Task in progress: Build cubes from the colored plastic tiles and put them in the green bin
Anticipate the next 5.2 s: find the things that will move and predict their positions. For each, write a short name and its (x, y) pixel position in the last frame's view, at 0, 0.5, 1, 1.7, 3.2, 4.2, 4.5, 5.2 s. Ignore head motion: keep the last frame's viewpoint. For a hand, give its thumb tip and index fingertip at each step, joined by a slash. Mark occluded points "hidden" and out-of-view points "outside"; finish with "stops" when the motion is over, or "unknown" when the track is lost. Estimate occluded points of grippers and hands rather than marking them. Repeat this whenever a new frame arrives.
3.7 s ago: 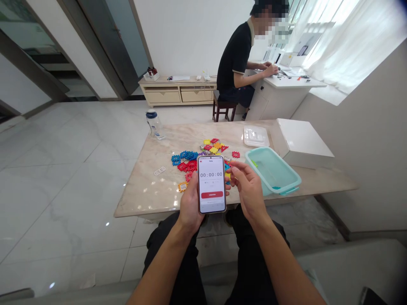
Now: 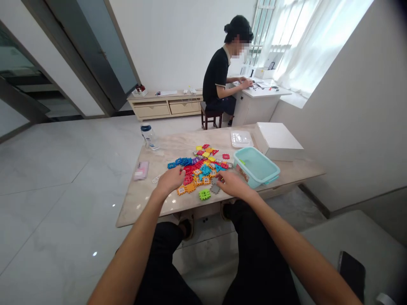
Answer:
lime green tile assembly: (205, 195) (205, 195) (205, 195) (207, 193) (198, 165) (194, 166) (199, 162) (196, 161)
left hand: (184, 172)/(183, 176) (172, 175)/(173, 173) (189, 179)/(194, 180) (207, 200)/(209, 189) (200, 163)/(199, 161) (201, 163)/(200, 168) (202, 160)/(201, 159) (196, 168)/(197, 159)
right hand: (218, 181)/(215, 180) (198, 173)/(194, 173) (219, 187)/(219, 185) (222, 185)/(223, 182) (193, 178)/(190, 156) (194, 169)/(191, 159) (207, 163)/(207, 151) (189, 161)/(192, 158)

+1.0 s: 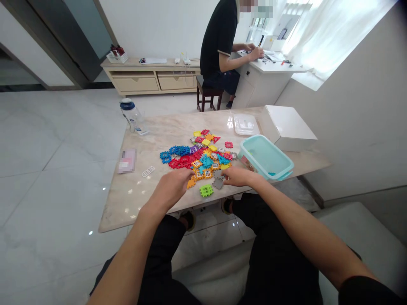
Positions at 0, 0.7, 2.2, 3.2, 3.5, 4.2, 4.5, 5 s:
lime green tile assembly: (206, 191) (209, 189) (204, 164) (198, 164) (203, 157) (200, 157) (198, 168) (196, 166)
left hand: (189, 177)/(194, 176) (209, 198)/(211, 184) (208, 163)/(205, 156) (207, 161)/(205, 166) (209, 156)/(205, 153) (202, 167)/(202, 154) (202, 175)/(199, 156) (203, 173)/(194, 160)
right hand: (224, 183)/(223, 181) (229, 183)/(229, 179) (199, 184)/(193, 152) (198, 169)/(193, 155) (217, 161)/(216, 143) (193, 160)/(194, 153) (195, 164)/(194, 167) (199, 164)/(197, 171)

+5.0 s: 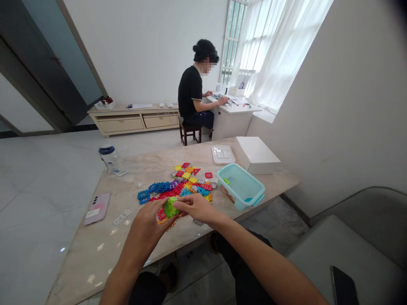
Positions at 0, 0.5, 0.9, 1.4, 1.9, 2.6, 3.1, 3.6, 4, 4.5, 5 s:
left hand: (177, 213)/(170, 200) (172, 205)/(168, 198) (169, 205)/(162, 205) (171, 205)/(165, 201) (173, 206)/(172, 207) stops
right hand: (170, 205)/(171, 211) (170, 207)/(176, 211) (164, 222)/(166, 200) (166, 214)/(168, 195) (162, 219)/(163, 199) (162, 217)/(161, 196) stops

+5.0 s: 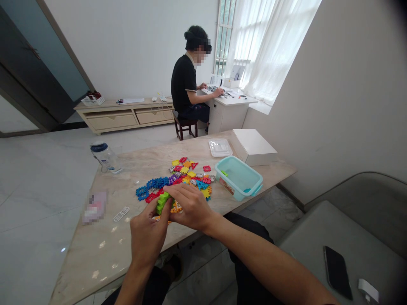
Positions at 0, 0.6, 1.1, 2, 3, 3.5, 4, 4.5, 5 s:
lime green tile assembly: (163, 202) (166, 203) (167, 202) (158, 198) (165, 193) (165, 197) (173, 195) (234, 165) (225, 172)
left hand: (171, 202)/(169, 202) (174, 202)/(172, 205) (174, 202)/(173, 210) (162, 199)/(165, 199) (170, 191)/(171, 190) (166, 198)/(160, 194) (175, 196)/(168, 194) (195, 189)/(188, 186) (224, 176)/(217, 176)
right hand: (162, 211)/(160, 190) (164, 212)/(163, 192) (163, 215)/(162, 191) (174, 200)/(171, 184) (166, 198)/(169, 197) (166, 200)/(169, 199) (176, 196)/(178, 194) (235, 165)/(239, 167) (225, 170)/(229, 171)

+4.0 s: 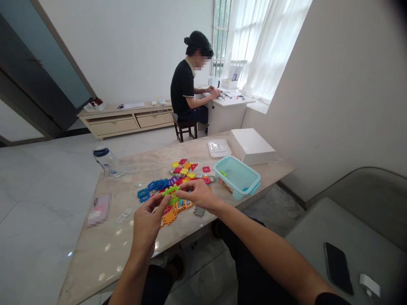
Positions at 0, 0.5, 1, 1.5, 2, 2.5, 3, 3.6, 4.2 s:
lime green tile assembly: (171, 195) (232, 164) (224, 171) (223, 172) (225, 171) hidden hidden hidden hidden
red tile assembly: hidden hidden hidden hidden hidden hidden (166, 207) (157, 203) (169, 200)
left hand: (173, 196)/(167, 194) (192, 188)/(186, 185) (220, 175)/(214, 175) (222, 171)/(217, 170) (210, 171)/(206, 169) (154, 191)/(154, 187) (121, 207)/(124, 203) (120, 207)/(122, 203) (145, 207)/(142, 204)
right hand: (174, 195)/(176, 193) (233, 164)/(236, 166) (223, 169)/(228, 170) (221, 164)/(222, 163) (221, 167)/(223, 165) (210, 165)/(207, 165) (175, 203)/(169, 197) (162, 206)/(162, 202) (170, 196)/(171, 202)

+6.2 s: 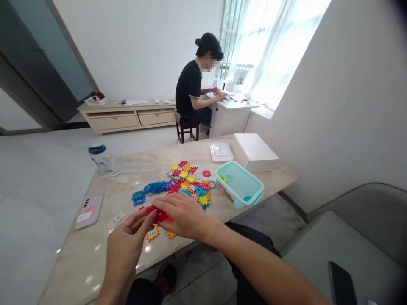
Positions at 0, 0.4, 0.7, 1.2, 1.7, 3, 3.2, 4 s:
red tile assembly: (156, 214) (156, 214) (154, 214) (152, 217) (148, 218) (138, 216) (128, 221) (157, 218)
left hand: (158, 212)/(152, 207) (160, 211)/(158, 207) (160, 213)/(157, 209) (155, 215)/(156, 212) (152, 214)/(154, 211) (144, 211)/(144, 210) (139, 212)/(136, 215) (165, 204)/(159, 206)
right hand: (155, 225)/(149, 208) (157, 223)/(150, 208) (156, 225)/(148, 206) (159, 227)/(153, 202) (156, 227)/(149, 204) (153, 220)/(151, 200) (162, 210)/(162, 197) (199, 193)/(197, 195)

